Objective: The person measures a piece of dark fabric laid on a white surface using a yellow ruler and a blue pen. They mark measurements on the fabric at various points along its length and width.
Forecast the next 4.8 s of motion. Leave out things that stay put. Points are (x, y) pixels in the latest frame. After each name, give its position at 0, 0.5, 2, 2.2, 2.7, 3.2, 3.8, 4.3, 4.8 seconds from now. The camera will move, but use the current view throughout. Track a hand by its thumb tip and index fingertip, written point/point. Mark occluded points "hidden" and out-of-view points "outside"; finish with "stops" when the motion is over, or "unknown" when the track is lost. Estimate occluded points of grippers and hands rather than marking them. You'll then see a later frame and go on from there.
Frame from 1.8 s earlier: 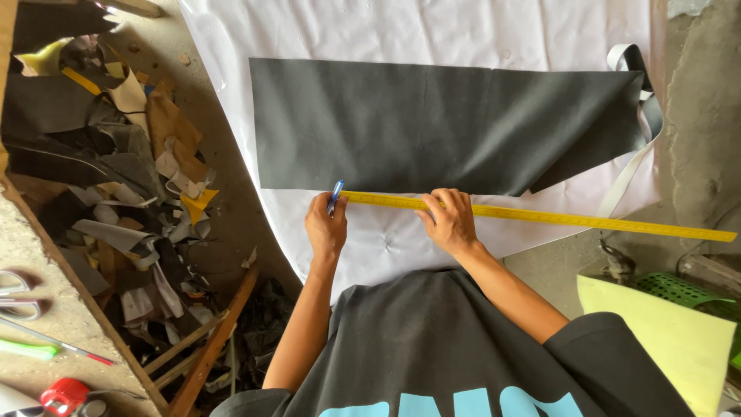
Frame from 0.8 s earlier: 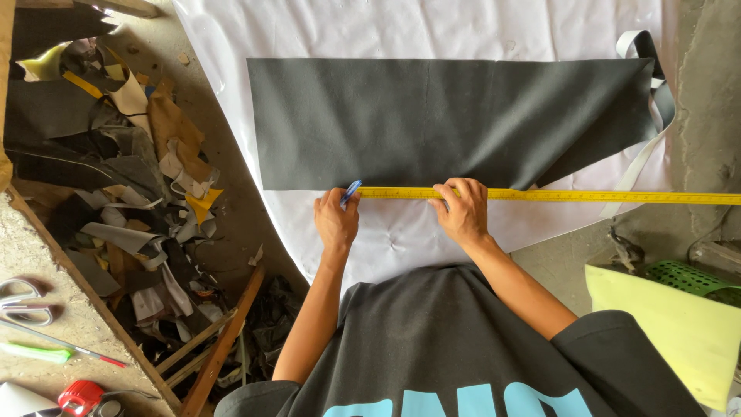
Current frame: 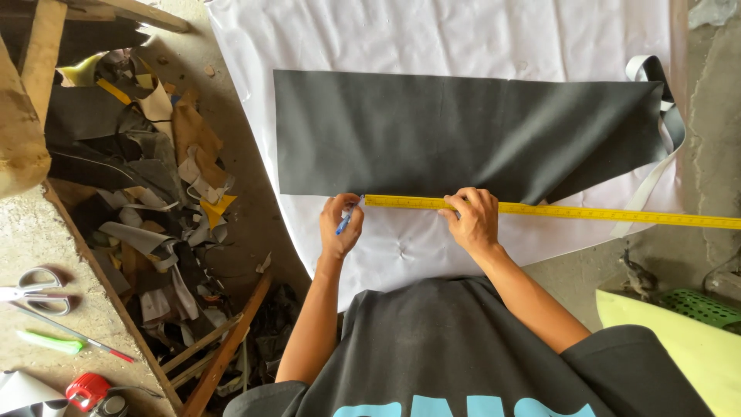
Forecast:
long yellow ruler: (558, 212) (551, 211) (584, 220) (590, 167) (594, 92) (598, 82) (598, 82) (597, 83) (599, 75)
blue pen: (346, 218) (350, 218) (361, 199) (352, 161) (365, 82) (378, 76) (401, 73) stops
left hand: (359, 208)/(360, 201) (358, 211)/(359, 207) (369, 204)/(363, 203) (365, 162)/(359, 164) (369, 95)/(363, 94) (383, 91)/(377, 92) (403, 84)/(397, 91) (401, 84)/(397, 93) (405, 84)/(399, 87)
right hand: (441, 211)/(447, 201) (442, 212)/(448, 201) (534, 225)/(537, 212) (553, 176)/(556, 161) (555, 109)/(557, 91) (572, 99)/(575, 81) (595, 103)/(593, 82) (588, 101)/(591, 84) (478, 35)/(496, 11)

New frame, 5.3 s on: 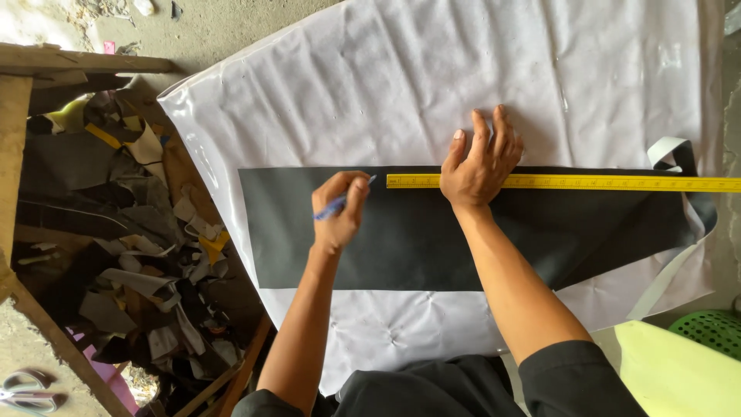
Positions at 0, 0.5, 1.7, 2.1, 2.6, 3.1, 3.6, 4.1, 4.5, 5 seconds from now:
long yellow ruler: (567, 182) (554, 180) (539, 189) (536, 197) (528, 189) (527, 184) (529, 187) (530, 186) (528, 187) (519, 205)
blue pen: (340, 203) (370, 212) (380, 216) (340, 222) (336, 210) (340, 210) (319, 225) (323, 222) (329, 220) (320, 246)
left hand: (362, 177)/(369, 181) (382, 192)/(385, 191) (385, 197)/(385, 199) (348, 211)/(341, 201) (345, 193)/(338, 191) (351, 191)/(341, 187) (326, 210)/(326, 202) (332, 205)/(335, 199) (336, 204)/(339, 198) (335, 233)/(332, 216)
right hand: (460, 132)/(475, 112) (461, 132)/(474, 113) (497, 205)/(496, 176) (463, 203)/(455, 187) (449, 198)/(443, 179) (453, 194)/(448, 178) (453, 194)/(447, 180) (454, 193)/(447, 180) (456, 195)/(448, 179) (459, 208)/(447, 195)

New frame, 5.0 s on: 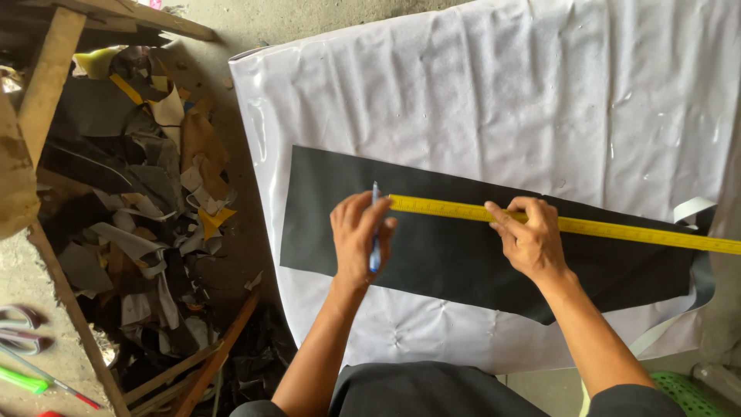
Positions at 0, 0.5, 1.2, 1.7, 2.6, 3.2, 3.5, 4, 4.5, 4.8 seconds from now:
long yellow ruler: (567, 225) (530, 261) (396, 230) (386, 249) (385, 244) (383, 249) stops
blue pen: (375, 228) (356, 370) (352, 378) stops
left hand: (394, 219)/(391, 203) (366, 350)/(361, 341) (357, 366)/(342, 355) (364, 371)/(353, 359) stops
right hand: (496, 222)/(488, 207) (404, 338)/(386, 332) (398, 234)/(406, 211) (390, 237)/(395, 213) (388, 239)/(394, 214) stops

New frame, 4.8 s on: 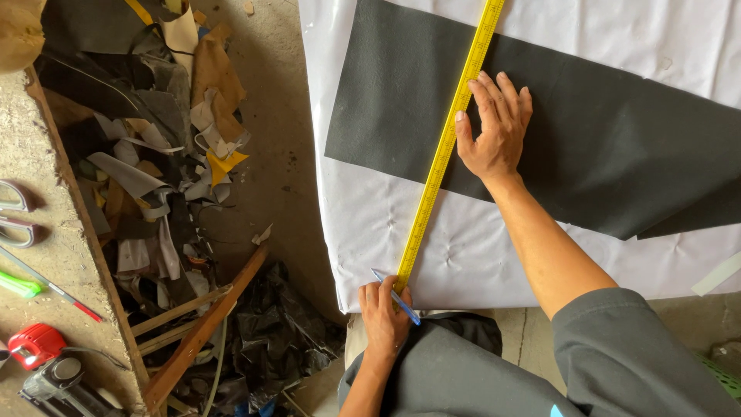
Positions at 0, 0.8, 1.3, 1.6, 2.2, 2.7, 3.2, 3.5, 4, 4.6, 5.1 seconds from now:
long yellow ruler: (448, 139) (449, 134) (456, 115) (462, 111) (455, 123) (456, 134) (476, 82) (504, 92) (498, 103) (503, 99) (497, 109)
blue pen: (397, 298) (396, 301) (436, 104) (462, 57) (454, 87) (408, 255) (422, 266) (444, 262) (444, 273) (442, 259) (439, 261)
dark fabric piece: (527, 132) (527, 132) (527, 132) (527, 132) (527, 132) (527, 132) (556, 139) (556, 142) (544, 133) (541, 128) (535, 126)
left hand: (403, 290)/(395, 278) (406, 292)/(392, 277) (445, 97)/(443, 84) (472, 50)/(472, 43) (464, 83)/(463, 75) (420, 242)/(422, 236) (432, 264)/(418, 255) (455, 274)/(445, 260) (459, 280)/(446, 267) (451, 264)/(439, 254) (447, 264)/(438, 255)
right hand: (461, 112)/(471, 83) (460, 113)/(469, 84) (460, 109)/(471, 79) (461, 106)/(474, 75) (462, 110)/(472, 77) (463, 113)/(473, 84) (474, 112)/(485, 80) (537, 91)/(548, 63) (474, 131)/(480, 91) (508, 99)/(520, 63) (504, 100)/(517, 65)

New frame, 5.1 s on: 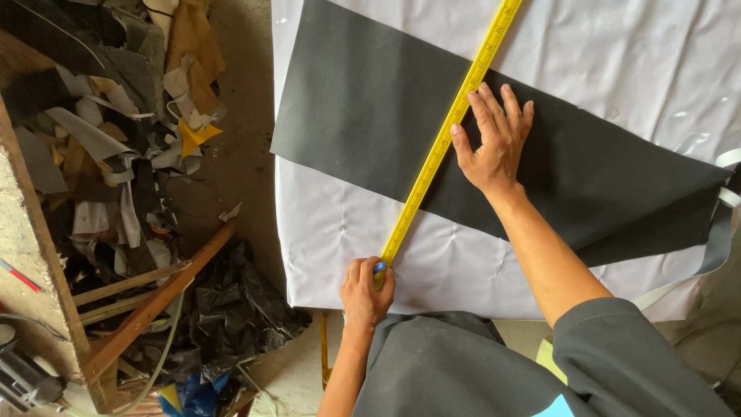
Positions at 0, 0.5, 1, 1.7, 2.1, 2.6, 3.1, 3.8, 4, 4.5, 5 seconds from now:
blue pen: (380, 268) (379, 269) (381, 271) (382, 271) (381, 271) (381, 271) (380, 271) (379, 274) (364, 265) (423, 107) (451, 82)
left hand: (387, 271)/(379, 262) (387, 271)/(380, 263) (391, 272)/(382, 267) (391, 271)/(381, 264) (388, 271)/(380, 265) (387, 270)/(380, 265) (387, 271)/(379, 264) (392, 271)/(379, 266) (366, 249)/(373, 250) (431, 106)/(434, 94) (457, 81)/(462, 68)

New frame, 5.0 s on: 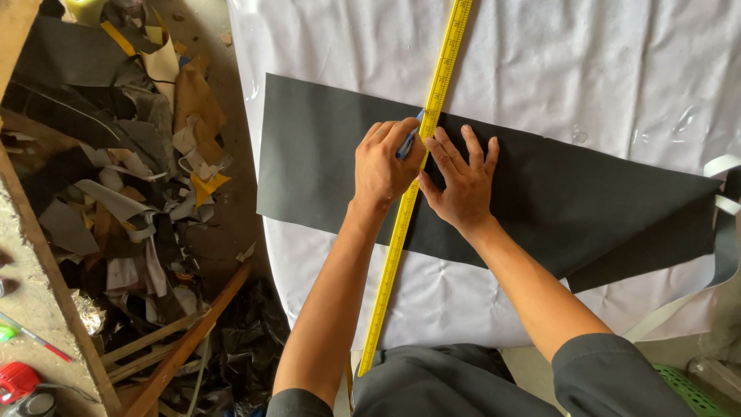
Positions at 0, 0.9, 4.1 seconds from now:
long yellow ruler: (413, 182) (411, 202) (462, 246)
blue pen: (410, 138) (369, 316) (387, 372)
left hand: (416, 136)/(418, 125) (377, 303)/(377, 302) (393, 374)/(387, 365)
right hand: (420, 171)/(428, 139) (418, 174)/(429, 142) (589, 302)/(620, 290)

